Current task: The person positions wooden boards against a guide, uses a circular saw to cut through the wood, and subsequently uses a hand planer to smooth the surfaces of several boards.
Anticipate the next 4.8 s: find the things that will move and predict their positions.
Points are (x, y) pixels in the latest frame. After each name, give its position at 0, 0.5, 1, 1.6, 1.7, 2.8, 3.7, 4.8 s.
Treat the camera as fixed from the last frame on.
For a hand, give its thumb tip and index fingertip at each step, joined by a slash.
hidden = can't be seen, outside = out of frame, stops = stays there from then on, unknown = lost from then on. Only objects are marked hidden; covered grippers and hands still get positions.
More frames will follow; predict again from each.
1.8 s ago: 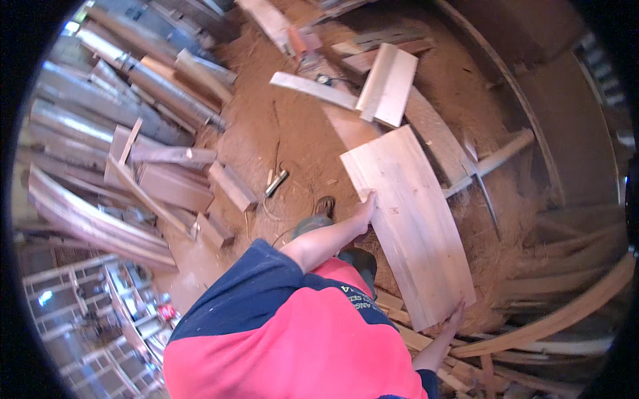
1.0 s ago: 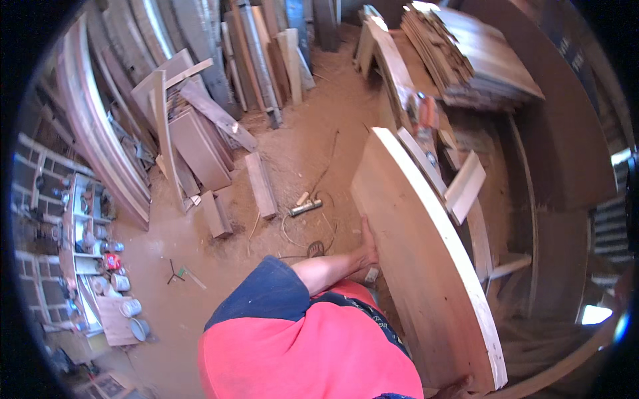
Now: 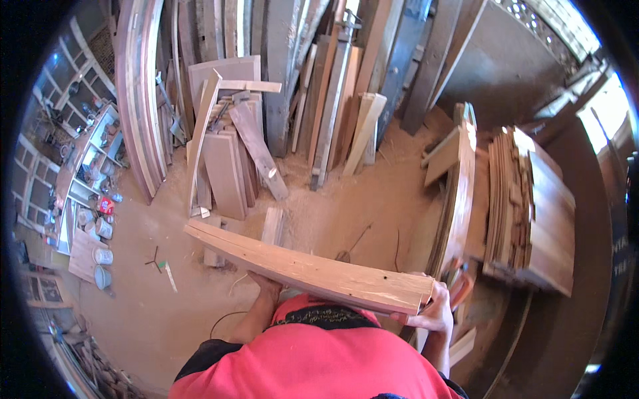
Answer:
pair of wide wooden boards: (310, 269) (354, 203) (338, 136) (298, 109) (298, 110) (292, 106) stops
left hand: (242, 264)/(263, 247) (287, 204)/(304, 192) (300, 150)/(313, 146) (273, 95)/(268, 105) (275, 93)/(269, 105) (263, 88)/(263, 100) (271, 163)/(269, 173) (300, 131)/(295, 140)
right hand: (394, 320)/(405, 284) (428, 196)/(436, 178) (329, 76)/(341, 70) (294, 92)/(300, 87) (295, 93)/(300, 88) (293, 98)/(290, 89) (366, 84)/(367, 84) (344, 71)/(347, 57)

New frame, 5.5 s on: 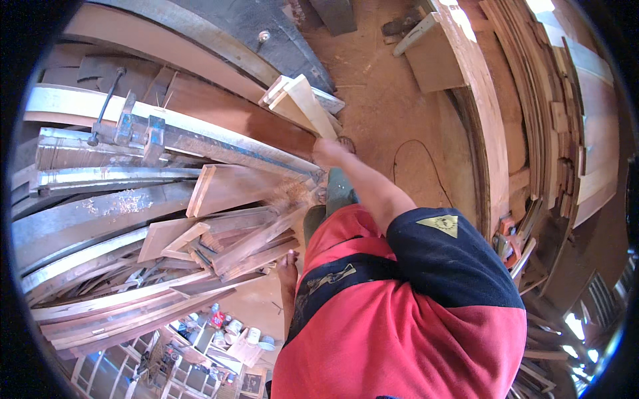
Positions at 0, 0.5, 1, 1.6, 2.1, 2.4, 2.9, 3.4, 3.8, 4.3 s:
pale narrow wooden board: hidden hidden hidden hidden hidden hidden hidden hidden (436, 169) (454, 139)
yellowish narrow wooden board: hidden hidden hidden hidden hidden hidden (381, 202) (449, 232) (447, 188) (478, 158)
pale grey-streaked wooden board: (312, 108) (312, 108) (312, 108) (312, 108) (314, 116) (338, 145) (351, 164) (396, 170) (445, 162) (467, 127)
left hand: (293, 252)/(296, 255) (282, 233)/(281, 227) (303, 244)/(302, 241) (294, 129)/(260, 116) (307, 117)/(283, 107) (352, 170)/(333, 153) (358, 187)/(354, 188) (372, 183)/(389, 187) (443, 162)/(451, 156) (473, 127)/(471, 122)
right hand: (318, 158)/(317, 154) (430, 155)/(426, 154) (411, 208)/(412, 206) (426, 174)/(423, 170) (446, 160)/(445, 159) (375, 130)/(374, 140) (359, 179)/(369, 185) (430, 215)/(433, 203) (491, 269)/(496, 234) (494, 214)/(521, 181)

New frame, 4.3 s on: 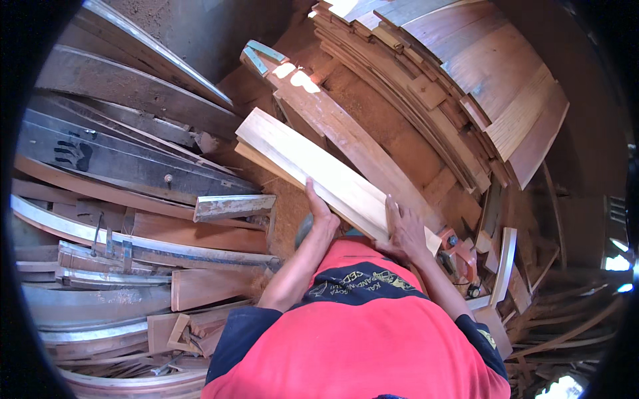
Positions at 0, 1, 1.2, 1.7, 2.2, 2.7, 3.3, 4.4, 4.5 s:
pale narrow wooden board: (324, 194) (330, 112) (325, 117) (278, 62) (296, 75) stops
yellowish narrow wooden board: (329, 202) (226, 173) (206, 173) (194, 156) (232, 97) (332, 122) (365, 131) hidden hidden
pale grey-streaked wooden board: (329, 178) (221, 167) (203, 169) (195, 155) (240, 92) (363, 114) (404, 154) (376, 115) (360, 109)
left hand: (311, 179)/(325, 172) (198, 156)/(203, 164) (182, 155)/(188, 164) (175, 140)/(183, 145) (215, 73)/(225, 74) (330, 97)/(332, 99) (366, 125)/(359, 126) (358, 114)/(362, 118) (333, 92)/(349, 94)
right hand: (376, 244)/(392, 197) (379, 164)/(386, 158) (371, 165)/(376, 158) (289, 82)/(298, 67) (276, 118)/(285, 73) (381, 173)/(405, 139) (434, 227)/(455, 199) (408, 175)/(425, 144) (393, 159)/(412, 124)

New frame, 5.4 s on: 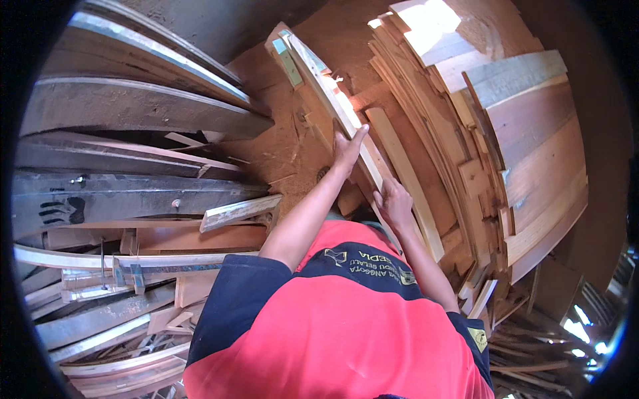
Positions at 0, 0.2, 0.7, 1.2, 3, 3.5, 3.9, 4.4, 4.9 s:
pale narrow wooden board: (324, 98) hidden hidden hidden (334, 124) (335, 123) (334, 123) (333, 116) (335, 121)
pale grey-streaked wooden board: (344, 125) (331, 101) (327, 93) (340, 123) (338, 126) (336, 127) (333, 126) stops
left hand: (368, 127)/(348, 120) (355, 108)/(342, 108) (349, 103)/(333, 97) (330, 80)/(312, 83) (318, 87)/(313, 88) (316, 86)/(312, 89) (316, 85)/(310, 88) (319, 86)/(312, 85) (321, 78)/(316, 83)
right hand: (377, 191)/(385, 189) (367, 169)/(374, 162) (363, 162)/(372, 158) (392, 206)/(389, 190) (381, 204)/(382, 193) (381, 208)/(380, 193) (378, 203)/(380, 189) (382, 202)/(382, 190) (376, 199)/(381, 190)

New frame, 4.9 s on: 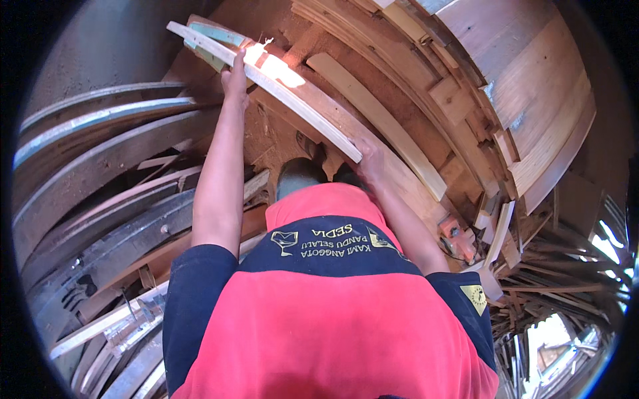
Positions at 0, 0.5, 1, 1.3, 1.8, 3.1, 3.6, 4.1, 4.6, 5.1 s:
pale narrow wooden board: (275, 88) (287, 94) (287, 94) (287, 94) (287, 94) (287, 94) (287, 94) (291, 83) stops
pale grey-streaked wooden board: (270, 92) (284, 102) (284, 102) (284, 102) (284, 102) (316, 87) (292, 85) (281, 78) stops
left hand: (242, 52)/(244, 56) (261, 156)/(258, 155) (318, 207)/(313, 204) (337, 196)/(331, 195) (338, 187)/(336, 189) (326, 98)/(319, 87) (286, 97)/(294, 76) (258, 41)/(235, 54) (249, 50)/(249, 54) (260, 48)/(257, 51)
right hand: (349, 153)/(351, 142) (370, 163)/(375, 149) (443, 211)/(444, 203) (456, 247)/(460, 236) (412, 198)/(414, 181) (442, 145)/(475, 118) (370, 160)/(373, 147) (352, 151)/(355, 137) (346, 152)/(351, 139) (349, 152)/(356, 138)

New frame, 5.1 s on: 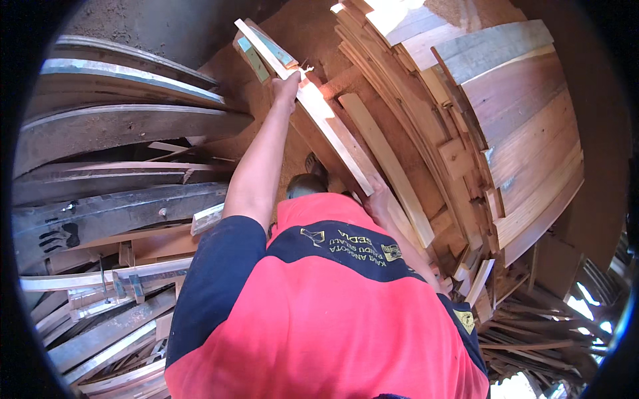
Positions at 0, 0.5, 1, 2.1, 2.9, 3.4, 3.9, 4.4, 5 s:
pale grey-streaked wooden board: (310, 108) (301, 110) (297, 107) (311, 113) (236, 180) (265, 240) (267, 234) (242, 208) (240, 210)
orange electric hand planer: (440, 284) (440, 284) (440, 284) (433, 283) (382, 196) (381, 201) (361, 172) (306, 101) (241, 37)
left hand: (300, 74)/(295, 75) (290, 71)/(285, 74) (275, 146)/(275, 147) (320, 104)/(284, 105) (232, 186)/(228, 181) (266, 248)/(260, 242) (265, 246)/(257, 238) (239, 223)/(234, 217) (238, 225)/(233, 219)
right hand: (355, 187)/(364, 175) (356, 182)/(359, 174) (360, 190)/(370, 174) (433, 299)/(441, 293) (400, 206)/(393, 214) (394, 218)/(392, 227) (373, 188)/(372, 198) (316, 111)/(322, 126) (238, 15)/(238, 23)

